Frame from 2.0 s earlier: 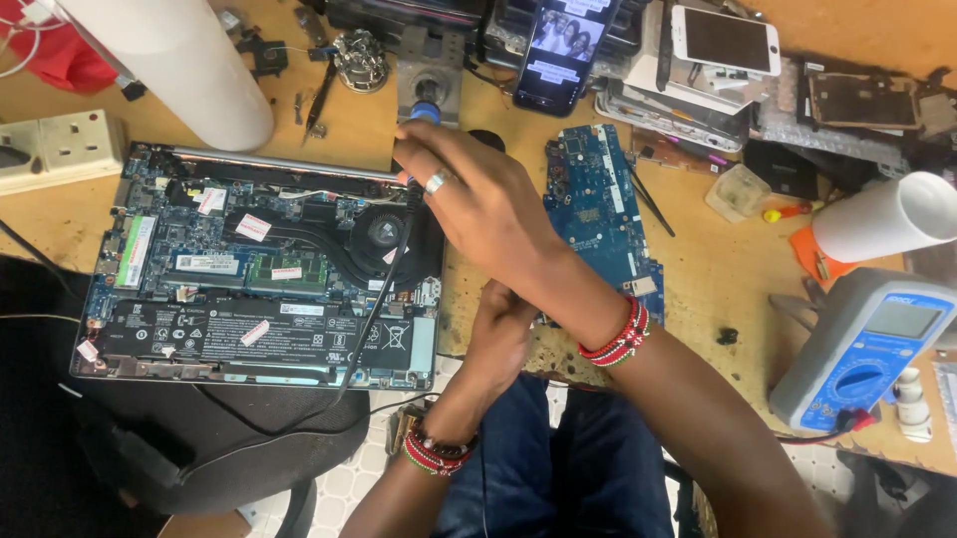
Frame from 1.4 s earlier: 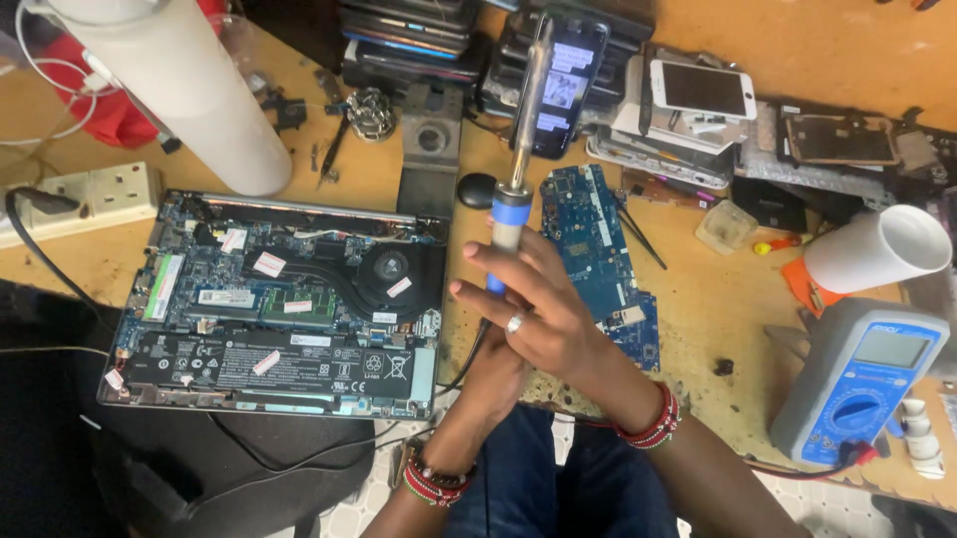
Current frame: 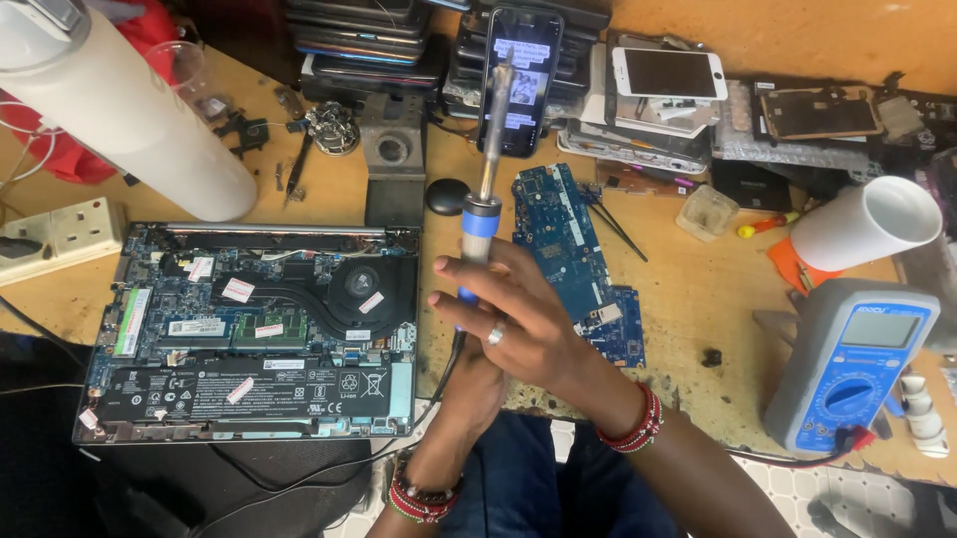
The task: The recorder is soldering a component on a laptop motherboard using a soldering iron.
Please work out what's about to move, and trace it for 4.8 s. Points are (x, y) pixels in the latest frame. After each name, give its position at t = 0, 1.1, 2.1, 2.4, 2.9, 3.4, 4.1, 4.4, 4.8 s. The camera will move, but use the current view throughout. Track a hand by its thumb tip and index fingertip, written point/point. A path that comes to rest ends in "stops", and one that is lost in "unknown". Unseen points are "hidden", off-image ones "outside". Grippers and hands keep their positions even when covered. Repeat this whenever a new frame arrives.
blue and grey soldering iron: (480, 221) (674, 167) (583, 207) (551, 233) (576, 258) (573, 262) stops
blue laptop motherboard with ports: (562, 247) (510, 250) (523, 289) (523, 306) (526, 317) (519, 309) stops
left hand: (510, 362)/(507, 339) (480, 316)/(476, 280) (498, 340)/(491, 296) (494, 359)/(507, 295) (501, 341)/(505, 305) stops
right hand: (461, 302)/(423, 301) (713, 211)/(721, 185) (614, 226)/(615, 202) (587, 247)/(582, 225) (612, 282)/(611, 258) (617, 268)/(611, 249) (614, 267)/(615, 249) (612, 269)/(611, 251) (609, 269)/(616, 260)

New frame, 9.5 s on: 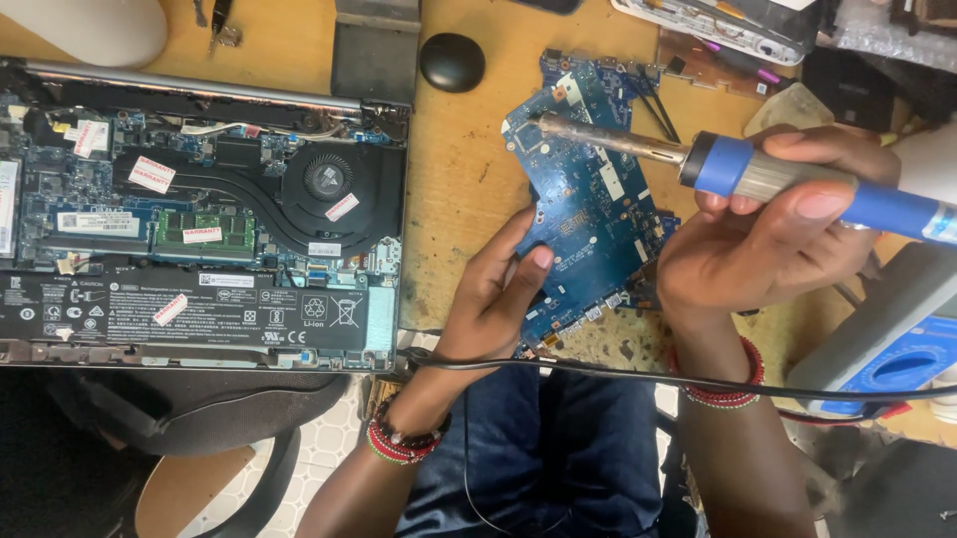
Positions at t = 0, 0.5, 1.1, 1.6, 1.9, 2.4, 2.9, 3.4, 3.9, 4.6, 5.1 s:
blue and grey soldering iron: (724, 166) (723, 166) (725, 168) (726, 169) (724, 168) (726, 172) (733, 177) stops

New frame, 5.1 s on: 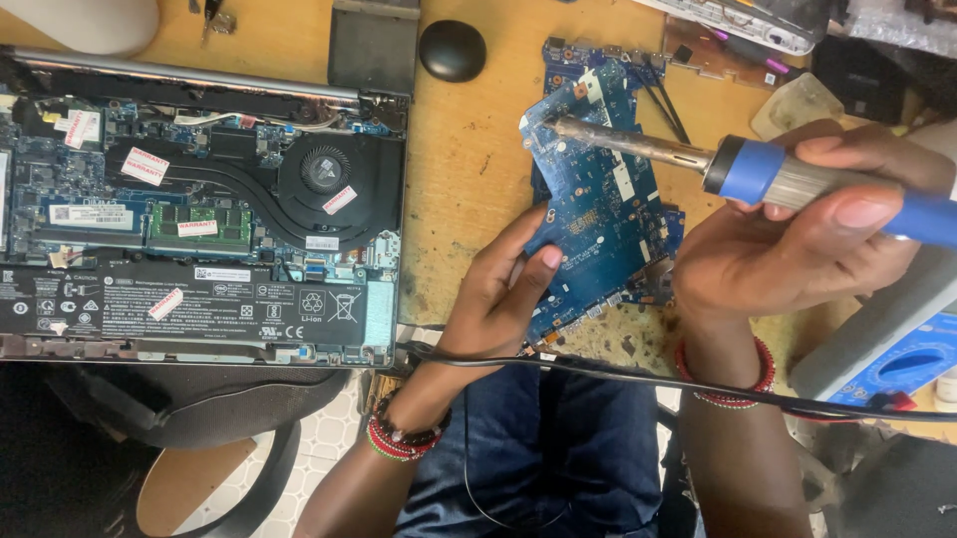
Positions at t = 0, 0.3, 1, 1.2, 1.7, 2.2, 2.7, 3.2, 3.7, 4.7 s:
right hand: (850, 212)/(835, 153) (853, 217)/(842, 152) (853, 214)/(837, 156) (842, 216)/(836, 153) (842, 208)/(837, 159) (844, 208)/(834, 160) (846, 211)/(828, 163) (842, 216)/(825, 166) (847, 218)/(824, 165) (824, 224)/(823, 169)

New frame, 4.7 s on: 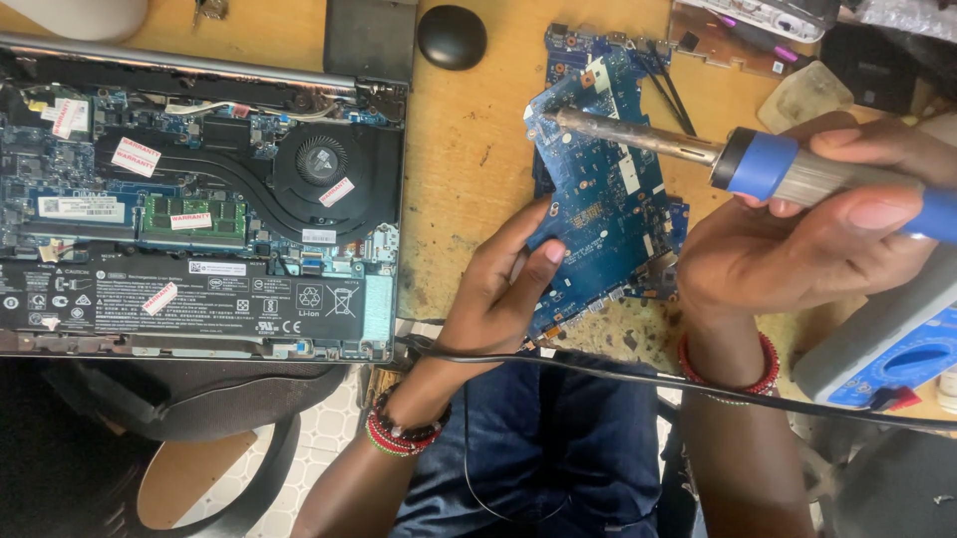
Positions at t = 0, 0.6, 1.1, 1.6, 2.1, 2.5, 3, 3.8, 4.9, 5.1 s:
right hand: (849, 219)/(849, 160) (854, 215)/(849, 155) (852, 213)/(848, 168) (859, 215)/(843, 150) (851, 214)/(842, 150) (852, 219)/(836, 151) (845, 219)/(844, 160) (847, 219)/(838, 170) (861, 230)/(827, 154) (872, 229)/(825, 147)

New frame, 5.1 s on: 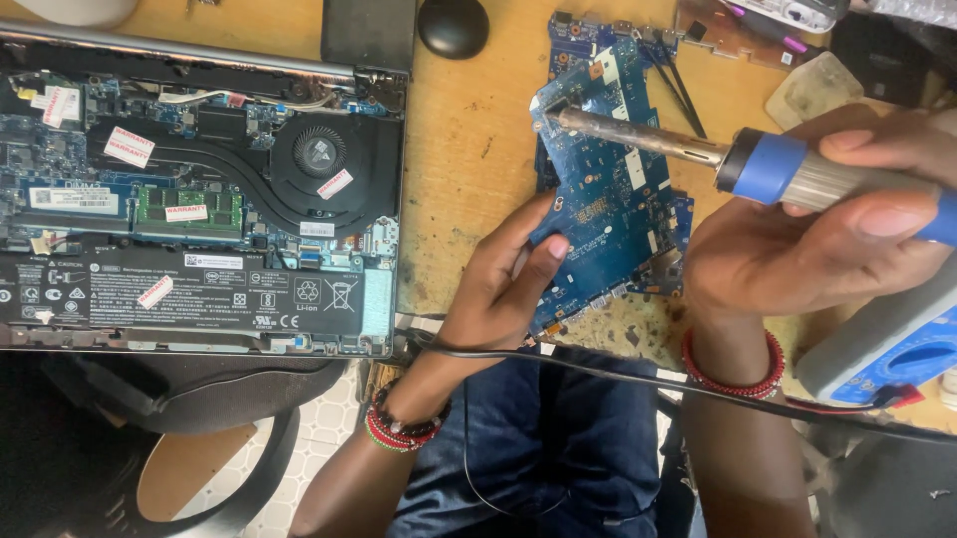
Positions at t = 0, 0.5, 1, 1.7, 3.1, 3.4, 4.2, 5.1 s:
right hand: (897, 226)/(848, 139) (857, 213)/(855, 199) (858, 219)/(858, 196) (891, 224)/(850, 148) (906, 223)/(850, 148) (888, 222)/(862, 161) (884, 229)/(882, 180) (900, 227)/(876, 168)

